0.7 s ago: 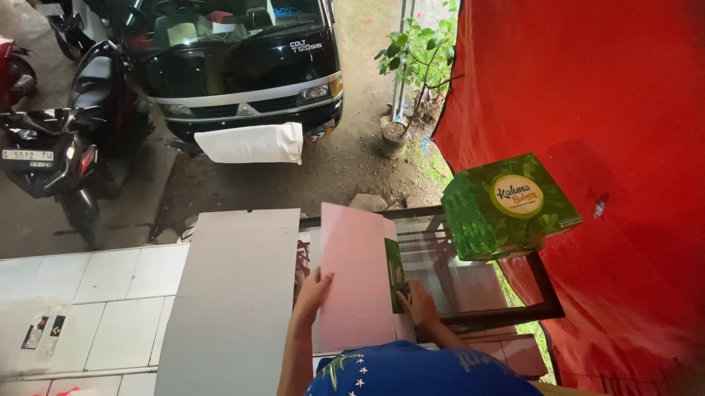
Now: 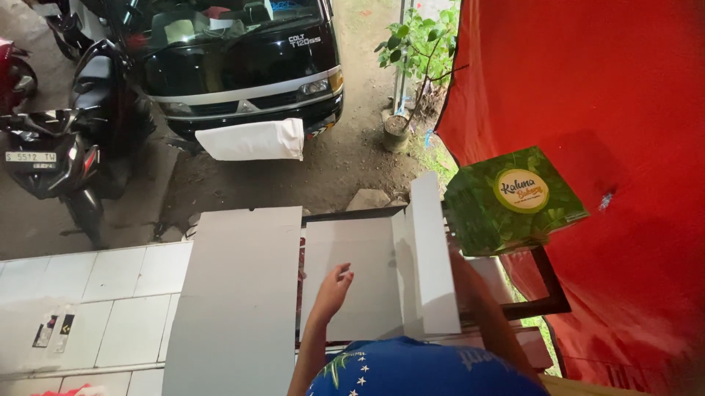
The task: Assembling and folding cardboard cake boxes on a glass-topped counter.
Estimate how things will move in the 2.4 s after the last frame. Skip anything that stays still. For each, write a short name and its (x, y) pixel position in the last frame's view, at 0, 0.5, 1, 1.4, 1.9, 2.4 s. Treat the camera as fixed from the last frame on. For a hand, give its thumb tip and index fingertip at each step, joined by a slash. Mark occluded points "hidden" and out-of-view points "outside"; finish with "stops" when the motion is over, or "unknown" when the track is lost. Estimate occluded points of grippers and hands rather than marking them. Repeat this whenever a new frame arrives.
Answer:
flat cardboard cake box blank: (391, 275) (386, 276) (400, 266) (395, 253) (352, 276) (350, 273)
left hand: (351, 274)/(349, 265) (311, 284)/(295, 273) (311, 275)/(295, 271) (288, 276)/(285, 276) (273, 294)/(254, 276) (282, 273)/(269, 275)
right hand: (450, 256)/(437, 254) (452, 264)/(454, 247) (496, 267)/(492, 253) (510, 261)/(501, 249) (419, 272)/(417, 268) (418, 270)/(415, 267)

